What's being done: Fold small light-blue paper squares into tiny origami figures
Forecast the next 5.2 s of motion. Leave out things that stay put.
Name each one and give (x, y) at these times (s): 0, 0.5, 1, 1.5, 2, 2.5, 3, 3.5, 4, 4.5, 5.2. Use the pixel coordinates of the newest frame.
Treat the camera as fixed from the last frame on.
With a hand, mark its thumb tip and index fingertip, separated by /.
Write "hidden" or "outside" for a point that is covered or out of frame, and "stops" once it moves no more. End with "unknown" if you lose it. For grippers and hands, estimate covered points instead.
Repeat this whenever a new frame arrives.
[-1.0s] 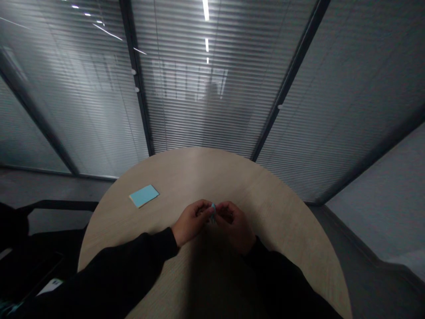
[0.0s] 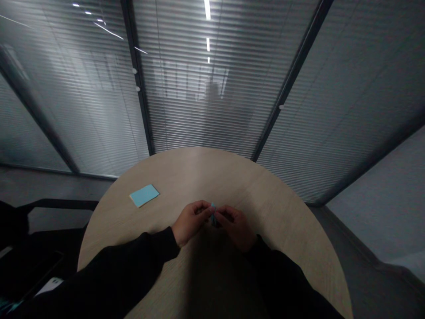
small folded light-blue paper: (214, 212) (216, 209) (216, 210) (215, 211) (214, 212) (216, 209) (216, 207) (217, 205) (217, 205) (216, 202) (216, 205)
left hand: (215, 208)/(214, 212) (215, 211)/(213, 215) (216, 213)/(215, 217) (215, 212)/(213, 216) (216, 214)/(215, 215) (214, 209)/(214, 211) (216, 211)/(218, 210) (216, 210)/(220, 204) (218, 210)/(222, 204) (214, 205)/(222, 206) (217, 209)/(215, 210)
right hand: (215, 213)/(214, 218) (217, 212)/(216, 215) (218, 212)/(217, 213) (219, 211)/(220, 209) (218, 212)/(218, 208) (219, 210)/(219, 209) (219, 209)/(221, 206) (218, 208)/(220, 209) (220, 209)/(217, 208) (218, 213)/(212, 209) (217, 208)/(216, 208)

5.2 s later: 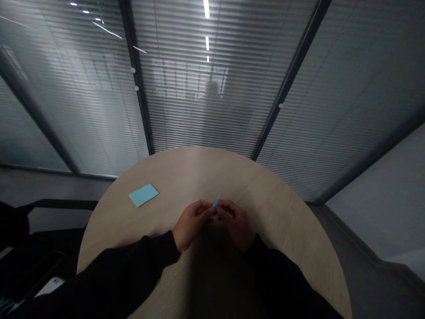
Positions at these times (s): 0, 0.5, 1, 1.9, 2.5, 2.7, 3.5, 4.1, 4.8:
left hand: (216, 209)/(215, 209) (216, 208)/(216, 213) (216, 210)/(213, 212) (215, 210)/(211, 211) (213, 209)/(214, 206) (213, 210)/(213, 207) (214, 211)/(212, 209) (214, 210)/(211, 201) (217, 211)/(216, 211)

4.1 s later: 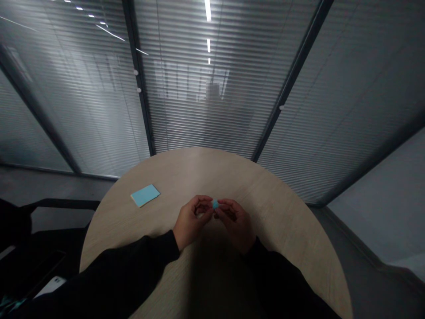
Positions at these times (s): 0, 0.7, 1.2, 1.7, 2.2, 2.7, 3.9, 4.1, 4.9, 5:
left hand: (215, 211)/(212, 202) (217, 212)/(217, 212) (216, 212)/(213, 214) (216, 211)/(219, 212) (215, 213)/(218, 212) (218, 214)/(218, 219) (216, 215)/(219, 216) (217, 215)/(220, 215) (214, 213)/(220, 212) (213, 214)/(220, 211)
right hand: (217, 209)/(218, 203) (216, 212)/(216, 215) (213, 215)/(212, 218) (213, 217)/(213, 220) (218, 212)/(217, 210) (219, 213)/(219, 213) (218, 211)/(218, 214) stops

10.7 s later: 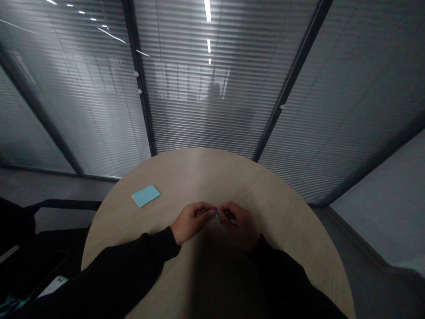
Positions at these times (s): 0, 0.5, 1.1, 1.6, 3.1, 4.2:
left hand: (216, 212)/(217, 212) (217, 213)/(218, 211) (215, 210)/(214, 207) (216, 213)/(216, 215) (217, 220)/(216, 223) (218, 224)/(217, 223)
right hand: (219, 211)/(218, 214) (220, 209)/(219, 212) (221, 208)/(223, 206) (220, 211)/(221, 209) (223, 217)/(219, 216) (221, 220)/(218, 217)

